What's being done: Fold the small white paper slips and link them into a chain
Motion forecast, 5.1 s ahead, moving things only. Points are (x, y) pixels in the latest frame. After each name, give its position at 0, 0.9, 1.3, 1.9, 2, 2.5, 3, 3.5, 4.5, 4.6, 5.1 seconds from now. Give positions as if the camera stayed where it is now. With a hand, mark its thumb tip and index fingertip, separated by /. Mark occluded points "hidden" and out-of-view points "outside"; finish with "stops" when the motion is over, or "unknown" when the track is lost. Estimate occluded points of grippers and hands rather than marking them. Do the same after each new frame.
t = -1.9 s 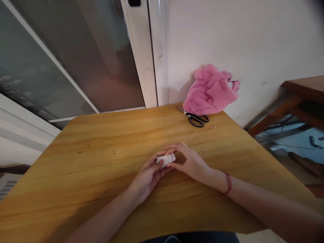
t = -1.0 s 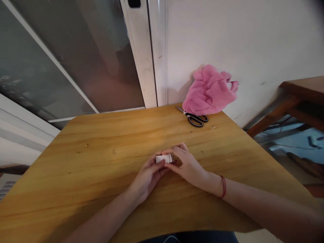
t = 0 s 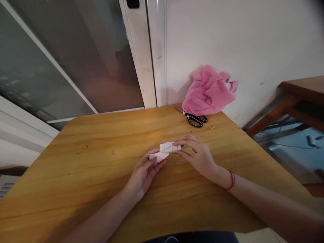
stack of white paper slips: (165, 152) (160, 156) (154, 153) (154, 154) (151, 153) (154, 153) (158, 157) (164, 159) (164, 153) (164, 152) (162, 157)
white paper slip: hidden (164, 179) (165, 181) (162, 173) (162, 173) (157, 175) (161, 165) hidden hidden hidden hidden
left hand: (158, 157)/(159, 148) (160, 156)/(160, 149) (154, 154)/(152, 148) (154, 154)/(153, 150) (151, 153)/(150, 149) (153, 153)/(151, 150) (156, 154)/(159, 152) (163, 157)/(164, 153) (157, 155)/(157, 151) (157, 155)/(157, 151) (158, 156)/(160, 152)
right hand: (175, 151)/(173, 145) (165, 171)/(165, 162) (164, 192)/(163, 174) (164, 181)/(166, 167) (162, 182)/(165, 165) (160, 184)/(161, 170) (167, 164)/(166, 166) (165, 165)/(163, 152) (172, 154)/(170, 147) (173, 151)/(172, 144) (175, 148)/(174, 141)

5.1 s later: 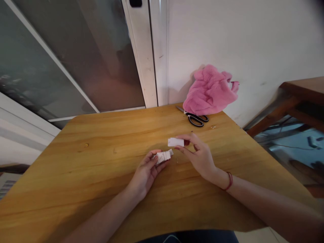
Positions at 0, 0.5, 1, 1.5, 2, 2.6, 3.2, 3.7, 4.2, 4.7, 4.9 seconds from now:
right hand: (177, 147)/(176, 140) (165, 166)/(162, 154) (169, 159)/(167, 152) (173, 151)/(172, 143) (175, 167)/(170, 153) (165, 168)/(159, 156) (168, 165)/(165, 154) (171, 159)/(169, 150) (166, 164)/(165, 154) (174, 154)/(173, 145) (170, 156)/(170, 147)

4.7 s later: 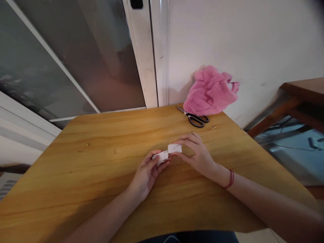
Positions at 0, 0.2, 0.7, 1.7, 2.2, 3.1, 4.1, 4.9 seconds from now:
left hand: (161, 156)/(161, 152) (159, 154)/(164, 153) (165, 158)/(165, 152) (159, 154)/(161, 151) (167, 160)/(166, 153) (160, 157)/(160, 151) (160, 156)/(157, 151) (162, 157)/(161, 152)
right hand: (174, 154)/(173, 145) (170, 156)/(170, 147) (167, 164)/(165, 155) (174, 153)/(174, 145) (167, 165)/(165, 156) (172, 156)/(172, 148) (177, 151)/(178, 144) (172, 162)/(169, 147)

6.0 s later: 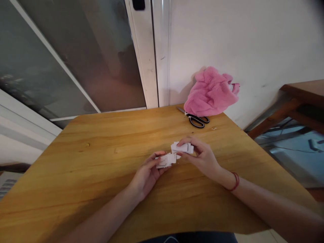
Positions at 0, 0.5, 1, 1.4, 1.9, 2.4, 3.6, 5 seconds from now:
stack of white paper slips: (171, 156) (168, 164) (169, 162) (169, 160) (168, 160) (169, 161) (172, 163) (170, 157)
left hand: (162, 157)/(165, 153) (165, 157)/(168, 155) (169, 162)/(169, 153) (167, 160)/(167, 152) (167, 160)/(167, 151) (168, 161)/(167, 151) (172, 164)/(170, 153) (161, 154)/(166, 152)
right hand: (178, 154)/(179, 147) (166, 175)/(164, 158) (167, 170)/(163, 156) (169, 169)/(164, 152) (170, 169)/(165, 153) (170, 169)/(168, 156) (169, 173)/(164, 161) (173, 159)/(172, 150)

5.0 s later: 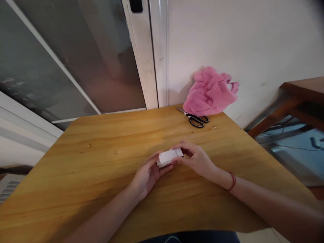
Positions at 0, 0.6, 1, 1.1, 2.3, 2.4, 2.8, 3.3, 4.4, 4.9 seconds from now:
stack of white paper slips: (169, 157) (156, 153) (156, 154) (157, 154) (167, 162) (168, 162) (166, 154) (167, 160) (165, 155) (165, 158)
left hand: (160, 154)/(165, 152) (156, 154)/(155, 148) (157, 154)/(156, 148) (157, 155)/(157, 149) (163, 159)/(166, 154) (162, 158)/(165, 154) (161, 158)/(162, 152) (164, 159)/(167, 154) (160, 157)/(160, 151) (162, 158)/(162, 152)
right hand: (172, 159)/(171, 150) (177, 161)/(177, 149) (177, 162)/(180, 158) (176, 155)/(179, 154) (169, 168)/(168, 158) (170, 166)/(169, 157) (175, 152)/(176, 145) (168, 164)/(167, 155) (176, 152)/(177, 147) (172, 157)/(172, 149)

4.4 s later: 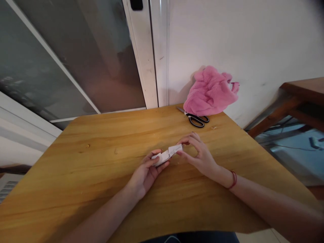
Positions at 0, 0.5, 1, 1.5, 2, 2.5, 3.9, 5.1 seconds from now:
stack of white paper slips: (166, 155) (165, 158) (164, 156) (167, 163) (173, 163) (169, 160) (169, 157) (168, 158)
white paper slip: hidden (186, 157) (184, 157) (169, 174) (166, 167) hidden hidden hidden
left hand: (160, 157)/(160, 151) (162, 158)/(162, 151) (159, 156)/(160, 150) (167, 159)/(172, 156) (165, 159)/(168, 155) (164, 159)/(165, 153) (159, 153)/(165, 152) (166, 158)/(165, 152)
right hand: (177, 152)/(178, 147) (173, 157)/(172, 149) (182, 160)/(185, 156) (171, 166)/(170, 158) (168, 173)/(165, 162) (168, 168)/(167, 157) (174, 156)/(173, 147) (168, 164)/(168, 153)

